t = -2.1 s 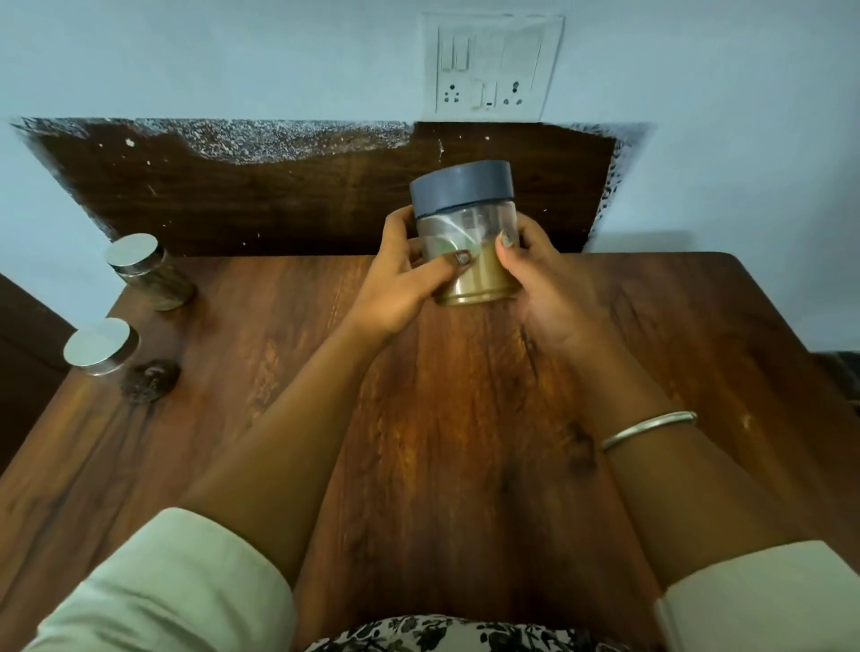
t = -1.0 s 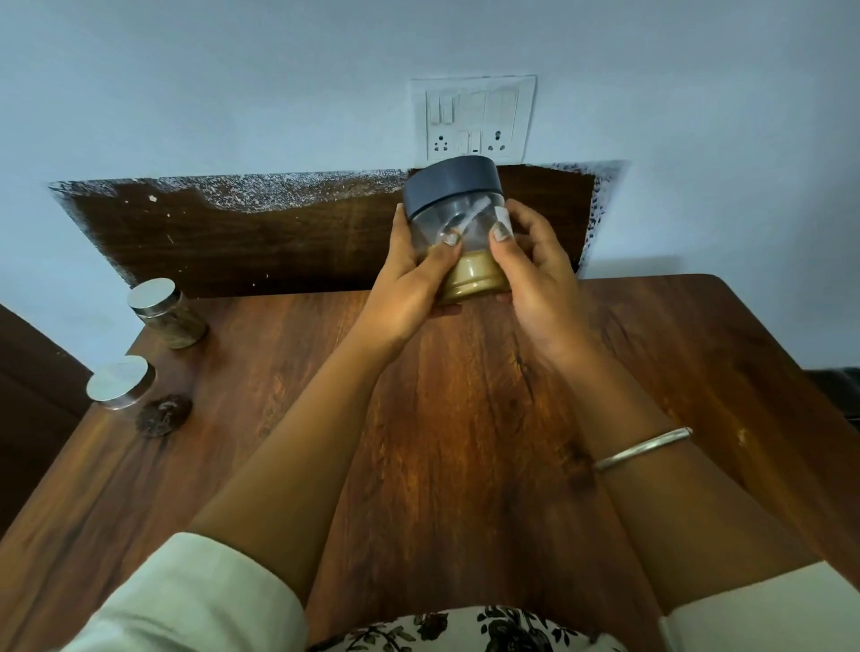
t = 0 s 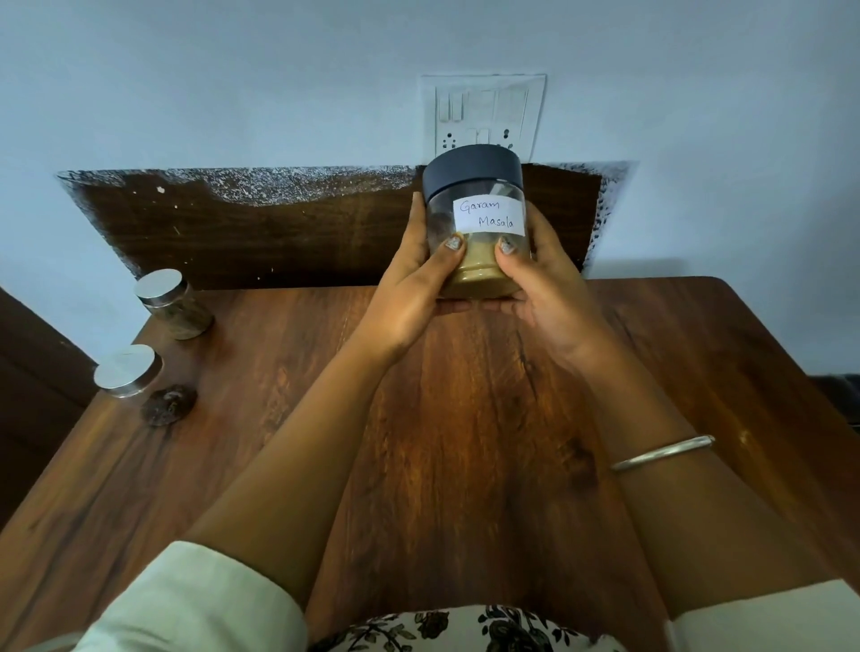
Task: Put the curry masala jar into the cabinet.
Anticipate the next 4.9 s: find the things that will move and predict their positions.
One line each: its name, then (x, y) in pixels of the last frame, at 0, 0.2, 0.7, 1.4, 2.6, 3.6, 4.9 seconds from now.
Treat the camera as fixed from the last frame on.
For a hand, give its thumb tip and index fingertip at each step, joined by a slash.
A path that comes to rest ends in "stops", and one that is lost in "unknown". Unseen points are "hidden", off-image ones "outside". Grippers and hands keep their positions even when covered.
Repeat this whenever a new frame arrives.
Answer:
garam masala jar with gray lid: (476, 222) (478, 218) (482, 235) (524, 205) outside outside hidden
left hand: (460, 240)/(419, 193) (484, 268)/(421, 192) (478, 290)/(420, 197) (505, 259)/(459, 149) unknown
right hand: (488, 250)/(502, 203) (475, 264)/(536, 194) (478, 294)/(544, 180) (518, 269)/(592, 144) unknown

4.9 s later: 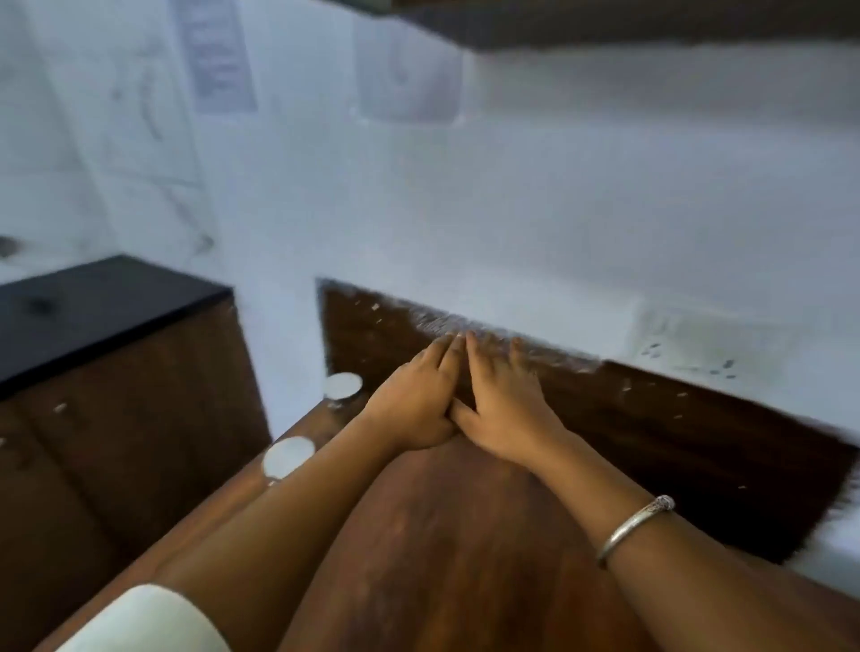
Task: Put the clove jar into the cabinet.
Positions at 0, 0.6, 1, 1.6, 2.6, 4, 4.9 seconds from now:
cloves jar with silver lid: (294, 467) (294, 467) (291, 472) (360, 453) (707, 543) (772, 516) outside
left hand: (456, 408)/(461, 328) (287, 491)/(285, 432) (284, 494)/(283, 433) (356, 478)/(337, 401) (723, 595)/(649, 439) (752, 573)/(683, 418) (826, 502)/(789, 328)
right hand: (444, 395)/(470, 327) (273, 480)/(307, 428) (280, 483)/(302, 428) (344, 455)/(389, 403) (726, 551)/(742, 510) (804, 565)/(852, 493) (837, 511)/outside

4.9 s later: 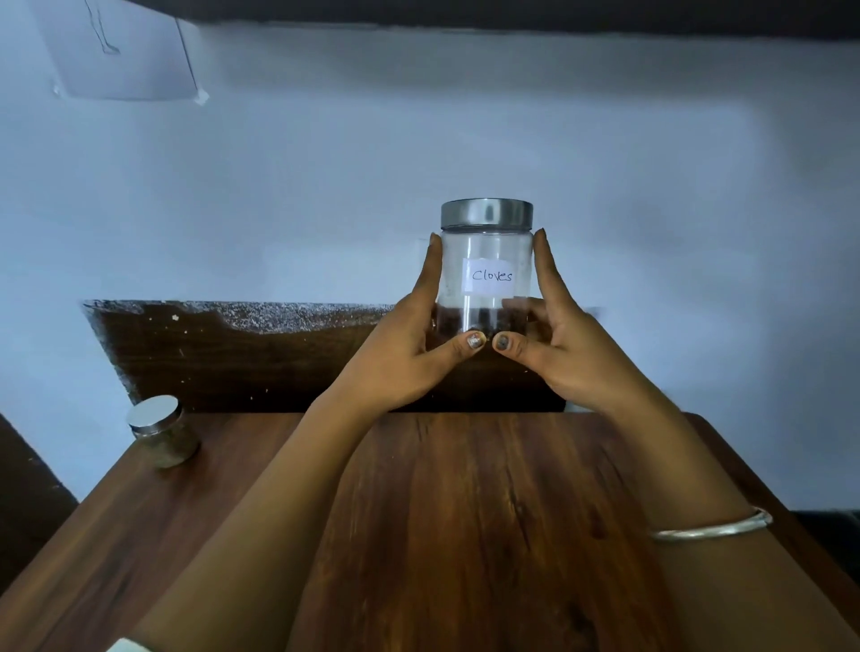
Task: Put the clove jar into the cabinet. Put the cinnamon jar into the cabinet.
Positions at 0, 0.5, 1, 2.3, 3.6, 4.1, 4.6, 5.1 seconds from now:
cloves jar with silver lid: (485, 272) (513, 241) outside outside outside hidden hidden hidden
left hand: (480, 331)/(439, 229) (505, 307)/(462, 197) (734, 117)/outside outside (456, 246)/(442, 159) (224, 431)/(197, 372) (164, 456)/(128, 414) (154, 447)/(121, 413)
right hand: (488, 334)/(541, 224) (508, 316)/(572, 200) (713, 137)/outside outside (439, 223)/(452, 148) (215, 429)/(213, 369) (168, 455)/(181, 403) (165, 437)/(183, 389)

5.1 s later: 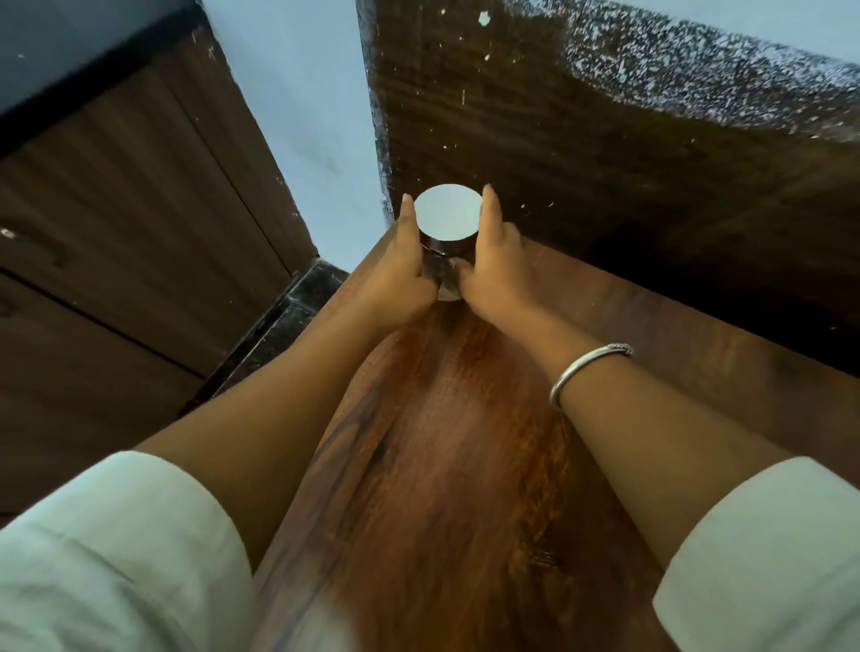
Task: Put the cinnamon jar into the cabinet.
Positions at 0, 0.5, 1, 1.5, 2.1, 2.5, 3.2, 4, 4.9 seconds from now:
cinnamon jar with silver lid: (447, 242) (591, 304) outside hidden hidden hidden hidden hidden hidden
left hand: (436, 271)/(401, 193) (583, 355)/(527, 205) outside unknown
right hand: (451, 259)/(492, 181) (576, 310)/(635, 258) outside unknown

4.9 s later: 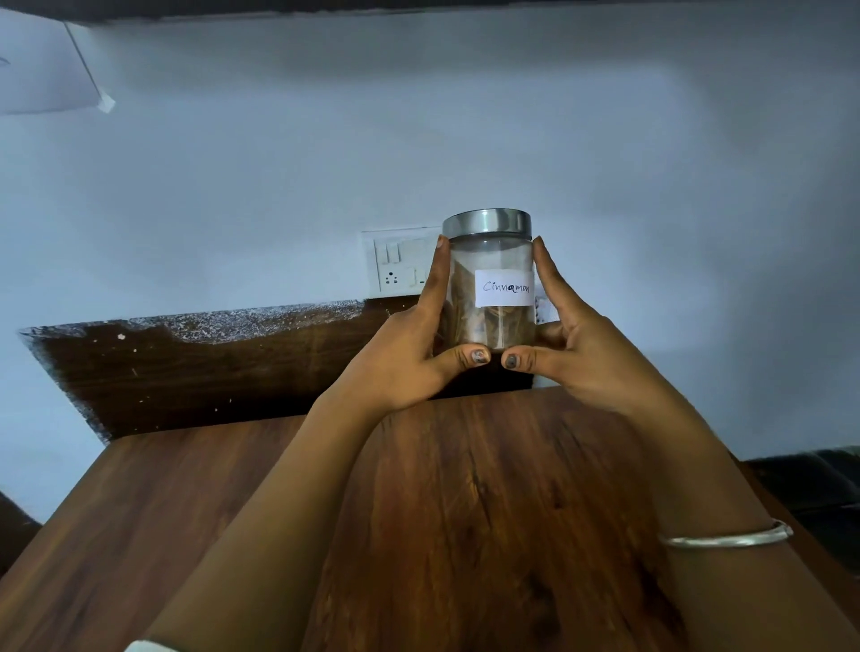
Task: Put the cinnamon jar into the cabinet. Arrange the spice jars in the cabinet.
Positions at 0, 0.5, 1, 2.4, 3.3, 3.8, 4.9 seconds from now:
cinnamon jar with silver lid: (489, 281) (656, 62) outside outside hidden hidden hidden
left hand: (495, 344)/(444, 228) (649, 136)/outside outside outside (210, 1)/outside outside outside
right hand: (497, 354)/(536, 234) (636, 159)/outside outside outside (203, 1)/outside outside outside

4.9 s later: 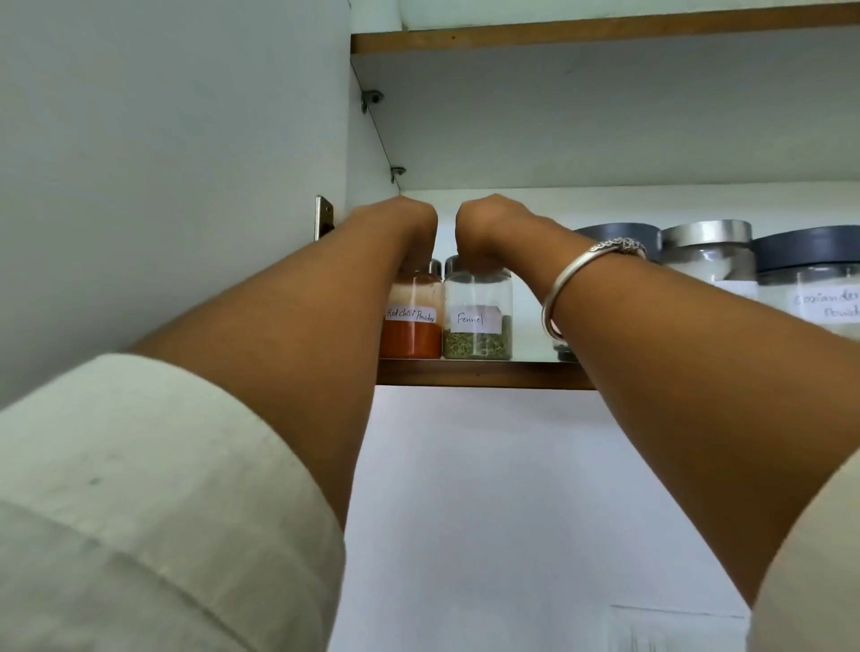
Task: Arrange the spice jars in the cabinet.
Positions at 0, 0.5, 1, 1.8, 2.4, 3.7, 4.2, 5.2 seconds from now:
red chilli powder jar with silver lid: (413, 311) (426, 321) (427, 325) (430, 332) (424, 336) hidden hidden hidden
fennel jar with silver lid: (477, 309) (472, 316) (468, 324) (472, 322) (477, 327) (470, 322) (472, 323) (519, 324)
left hand: (410, 263)/(416, 262) (439, 288)/(426, 283) unknown
right hand: (468, 264)/(482, 252) (457, 271)/(462, 275) (462, 284)/(457, 264) (475, 294)/(468, 270) (473, 304)/(469, 310) (471, 290)/(472, 297) (464, 312)/(466, 293) (643, 238)/(641, 217)

